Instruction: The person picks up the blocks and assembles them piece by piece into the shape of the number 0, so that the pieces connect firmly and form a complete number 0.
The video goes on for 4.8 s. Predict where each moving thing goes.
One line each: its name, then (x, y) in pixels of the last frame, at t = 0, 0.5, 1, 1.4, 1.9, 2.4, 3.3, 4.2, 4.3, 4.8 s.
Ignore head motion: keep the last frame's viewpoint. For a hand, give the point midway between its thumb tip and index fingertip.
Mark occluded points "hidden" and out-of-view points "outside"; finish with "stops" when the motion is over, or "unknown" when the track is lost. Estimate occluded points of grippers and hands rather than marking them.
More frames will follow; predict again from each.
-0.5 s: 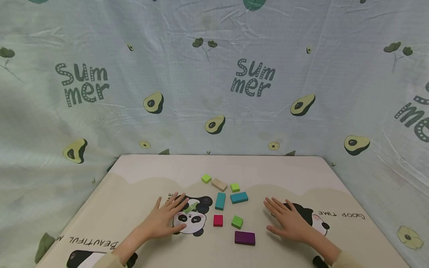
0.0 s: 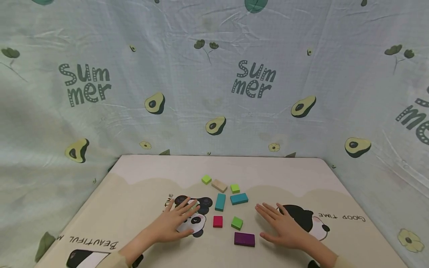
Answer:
purple rectangular block: (245, 239) (245, 239) (245, 239) (243, 239) (241, 239) (241, 239) (255, 231) (260, 222) stops
left hand: (194, 218) (204, 222) (210, 225) stops
right hand: (254, 220) (244, 228) (239, 236) (238, 239) (239, 241) (237, 241) (250, 231) (255, 223) stops

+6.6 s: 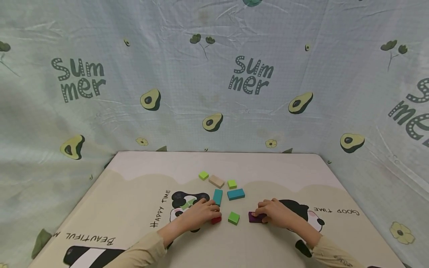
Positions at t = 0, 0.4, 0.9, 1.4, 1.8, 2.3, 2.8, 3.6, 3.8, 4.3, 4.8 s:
red square block: (217, 219) (216, 219) (216, 219) (216, 218) (216, 218) (224, 211) (232, 205) (237, 206) (239, 207) stops
left hand: (215, 216) (214, 216) (214, 216) (214, 217) (214, 216) (221, 209) (230, 204) (236, 203) (238, 205) stops

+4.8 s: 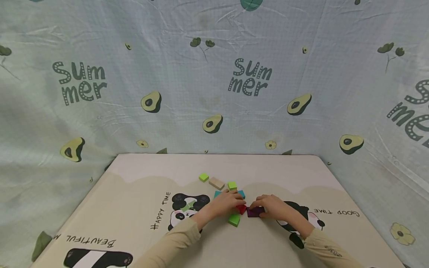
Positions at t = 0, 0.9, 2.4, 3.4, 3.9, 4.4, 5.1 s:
green square block: (235, 219) (235, 219) (235, 219) (234, 219) (240, 224) (244, 227) (248, 229)
right hand: (252, 213) (252, 213) (243, 221) (236, 230) (238, 233) (241, 231) (245, 231)

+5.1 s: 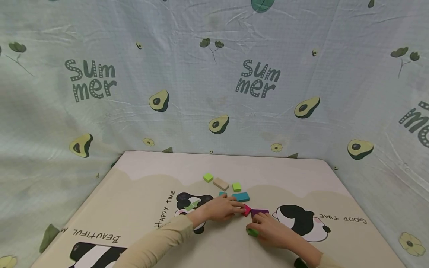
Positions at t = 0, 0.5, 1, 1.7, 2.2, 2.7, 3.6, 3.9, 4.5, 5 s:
green square block: (252, 232) (262, 228) (272, 219) (276, 213) stops
right hand: (249, 233) (258, 228) (268, 219) (272, 214) (270, 212) stops

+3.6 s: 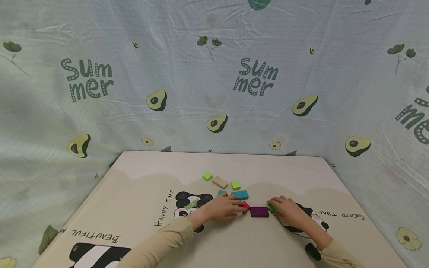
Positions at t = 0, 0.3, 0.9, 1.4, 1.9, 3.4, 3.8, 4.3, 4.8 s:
left hand: (239, 214) (238, 211) (239, 211) (239, 211) (237, 211) (232, 196) (237, 195) stops

